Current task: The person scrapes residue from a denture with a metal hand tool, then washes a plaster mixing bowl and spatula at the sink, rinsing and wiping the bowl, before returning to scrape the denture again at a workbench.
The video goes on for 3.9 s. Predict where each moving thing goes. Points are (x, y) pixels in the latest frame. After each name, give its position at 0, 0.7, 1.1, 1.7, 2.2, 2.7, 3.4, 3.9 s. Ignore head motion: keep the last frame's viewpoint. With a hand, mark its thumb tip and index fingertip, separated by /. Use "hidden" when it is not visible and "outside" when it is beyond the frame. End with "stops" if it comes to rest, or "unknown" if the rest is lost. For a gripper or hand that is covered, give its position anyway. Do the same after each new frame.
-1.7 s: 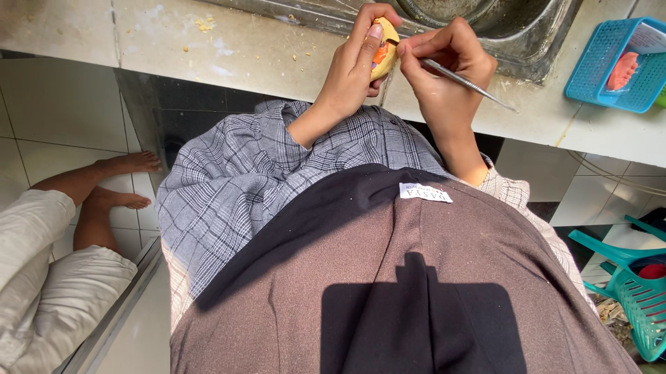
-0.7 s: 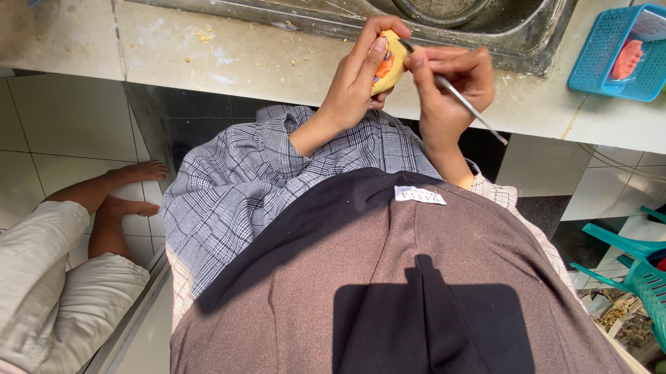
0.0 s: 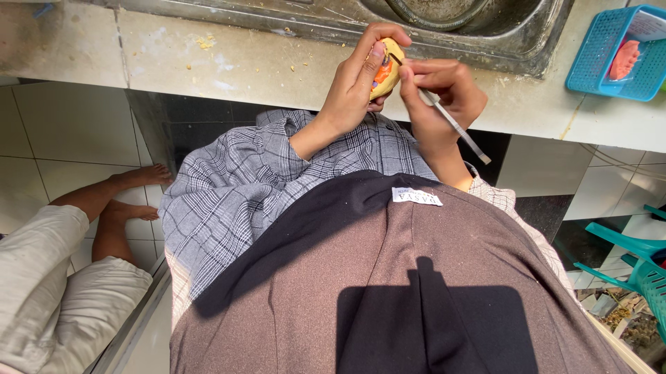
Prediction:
yellow denture cast with orange and blue center: (386, 69) (391, 83) (394, 83) (423, 82) (462, 87) (455, 73) (429, 84) (414, 89)
thin metal scraping tool: (440, 108) (439, 127) (458, 110) (473, 122) (501, 141) (504, 115) (484, 114) (463, 120)
left hand: (378, 44)/(405, 43) (384, 60)/(411, 52) (385, 59)/(413, 51) (416, 57)/(439, 50) (462, 66)/(476, 58) (451, 52)/(466, 43) (420, 66)/(436, 57) (406, 74)/(417, 66)
right hand: (406, 69)/(427, 78) (407, 90)/(427, 98) (421, 81)/(441, 86) (444, 86)/(462, 92) (471, 95)/(489, 104) (472, 80)/(492, 84) (450, 85)/(467, 87) (427, 92)/(443, 95)

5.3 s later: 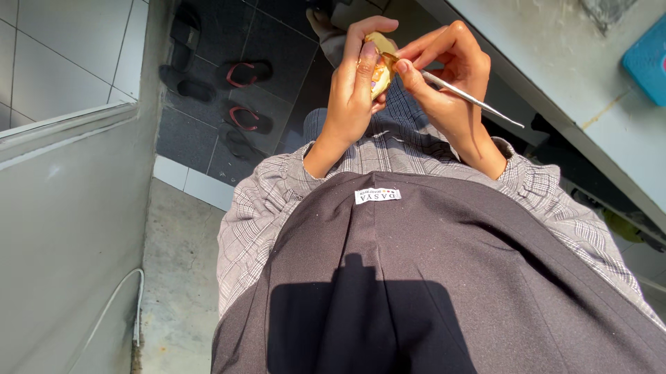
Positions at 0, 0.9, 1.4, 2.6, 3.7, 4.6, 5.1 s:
yellow denture cast with orange and blue center: (380, 64) outside outside outside outside outside outside
thin metal scraping tool: (455, 90) outside outside outside outside outside hidden
left hand: (369, 46)/(388, 29) outside outside outside outside outside outside
right hand: (402, 63)/(423, 61) outside outside outside outside outside unknown

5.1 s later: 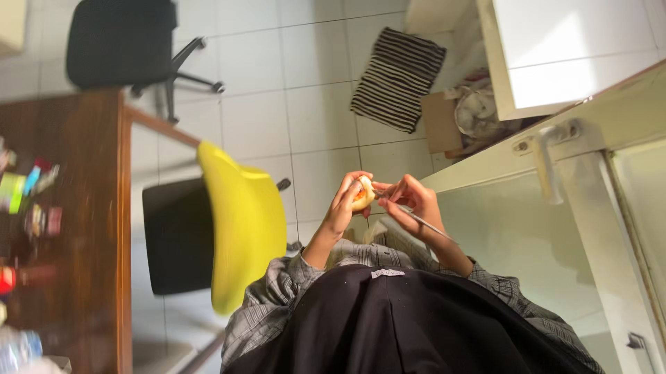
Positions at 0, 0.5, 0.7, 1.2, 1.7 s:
yellow denture cast with orange and blue center: (361, 193) (422, 80) (437, 53) outside outside
thin metal scraping tool: (413, 216) (478, 84) (488, 59) outside outside
left hand: (359, 185)/(370, 181) (423, 68)/(434, 69) (438, 40)/(448, 43) outside outside
right hand: (385, 205)/(397, 204) (450, 68)/(459, 71) (463, 37)/(470, 42) outside outside

